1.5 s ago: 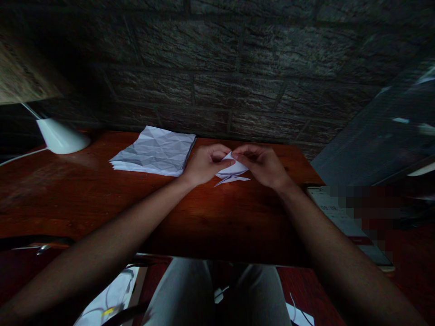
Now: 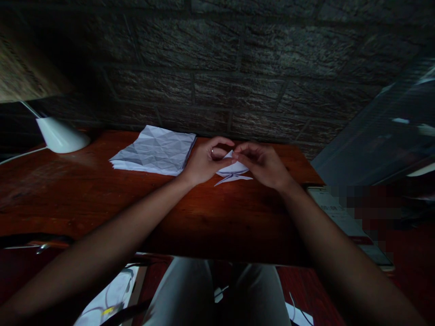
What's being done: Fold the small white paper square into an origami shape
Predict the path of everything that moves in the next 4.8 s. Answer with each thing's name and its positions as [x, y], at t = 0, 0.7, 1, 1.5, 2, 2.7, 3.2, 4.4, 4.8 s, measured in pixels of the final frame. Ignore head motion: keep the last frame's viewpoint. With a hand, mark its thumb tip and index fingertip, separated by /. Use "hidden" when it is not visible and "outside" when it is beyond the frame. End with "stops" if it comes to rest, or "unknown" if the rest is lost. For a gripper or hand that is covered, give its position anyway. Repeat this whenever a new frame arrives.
left hand: [237, 162]/[234, 148] [235, 155]/[235, 158] stops
right hand: [230, 156]/[232, 157] [232, 153]/[232, 154] [230, 155]/[231, 155] [232, 152]/[232, 156] [231, 159]/[232, 146] [233, 157]/[236, 145] [235, 158]/[235, 147] [235, 156]/[235, 146] [233, 164]/[234, 153]

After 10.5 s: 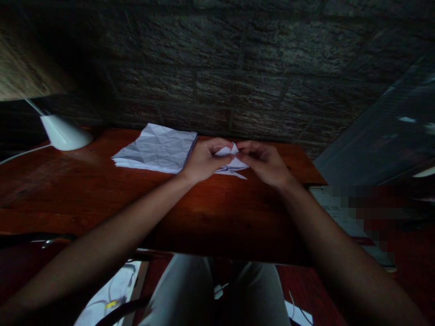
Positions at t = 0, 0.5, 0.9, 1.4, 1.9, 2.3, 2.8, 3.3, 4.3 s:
left hand: [233, 157]/[233, 149] [233, 155]/[234, 146] [233, 149]/[232, 151] [235, 148]/[233, 150] [236, 148]/[236, 145] [235, 149]/[234, 145] [235, 149]/[234, 147] [235, 151]/[231, 150] [232, 148]/[230, 150]
right hand: [232, 155]/[231, 150] [233, 153]/[233, 148] [231, 155]/[233, 152] [232, 154]/[233, 151] [234, 152]/[235, 148] [234, 152]/[235, 149] [234, 152]/[234, 149] [230, 159]/[230, 148] [229, 166]/[230, 149]

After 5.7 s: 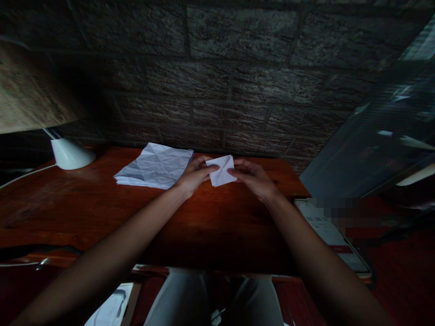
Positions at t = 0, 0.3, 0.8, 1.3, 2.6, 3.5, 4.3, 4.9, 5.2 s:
folded white origami paper: [222, 170] [226, 175] [226, 177] [218, 167] [223, 172] [224, 180] [219, 172] stops
left hand: [221, 166]/[215, 161] [226, 171]/[226, 168] [229, 176]/[229, 172] [222, 165]/[220, 159] [223, 167]/[220, 158] [227, 170]/[224, 159] [219, 161]/[220, 157] [222, 165]/[223, 160] [222, 164]/[224, 162]
right hand: [226, 170]/[227, 164] [227, 170]/[228, 164] [225, 169]/[226, 167] [223, 176]/[222, 172] [229, 164]/[232, 160] [227, 164]/[228, 165] [229, 172]/[224, 166] [230, 168]/[226, 170] [231, 169]/[224, 166]

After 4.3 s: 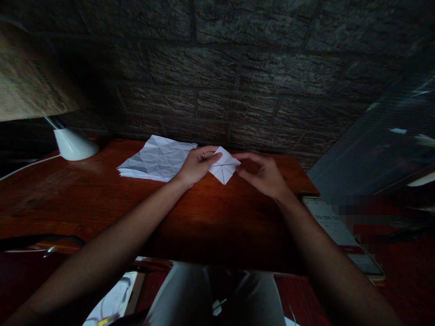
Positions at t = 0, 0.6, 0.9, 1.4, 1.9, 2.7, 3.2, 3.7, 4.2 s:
folded white origami paper: [224, 166] [224, 167] [224, 168] [226, 172] [230, 173] stops
left hand: [224, 155]/[225, 151] [227, 159]/[228, 154] [227, 158]/[229, 156] [230, 161]/[230, 161] [231, 161]/[232, 156] [230, 161]/[233, 156] [232, 161]/[232, 159] [230, 158]/[230, 154] [231, 160]/[232, 157]
right hand: [235, 167]/[229, 159] [235, 162]/[231, 164] [236, 163]/[229, 160] [230, 167]/[229, 167] [229, 162]/[232, 160] [229, 163]/[233, 160] [225, 164]/[237, 160] [227, 162]/[233, 160] [228, 161]/[234, 161]

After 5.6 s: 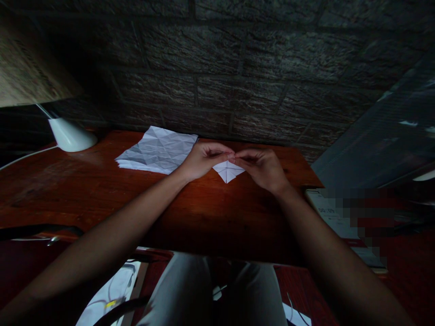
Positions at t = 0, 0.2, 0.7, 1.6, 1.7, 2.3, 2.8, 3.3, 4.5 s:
left hand: [234, 157]/[235, 155] [235, 157]/[235, 154] [234, 153]/[232, 153] [233, 151]/[230, 152] [232, 151]/[230, 152] [236, 153]/[231, 151] [231, 149]/[226, 148] [231, 149]/[224, 143] [232, 149]/[226, 144]
right hand: [227, 159]/[228, 160] [227, 157]/[229, 160] [227, 158]/[231, 158] [227, 154]/[230, 156] [227, 154]/[230, 156] [228, 154]/[237, 158] [227, 153]/[232, 154] stops

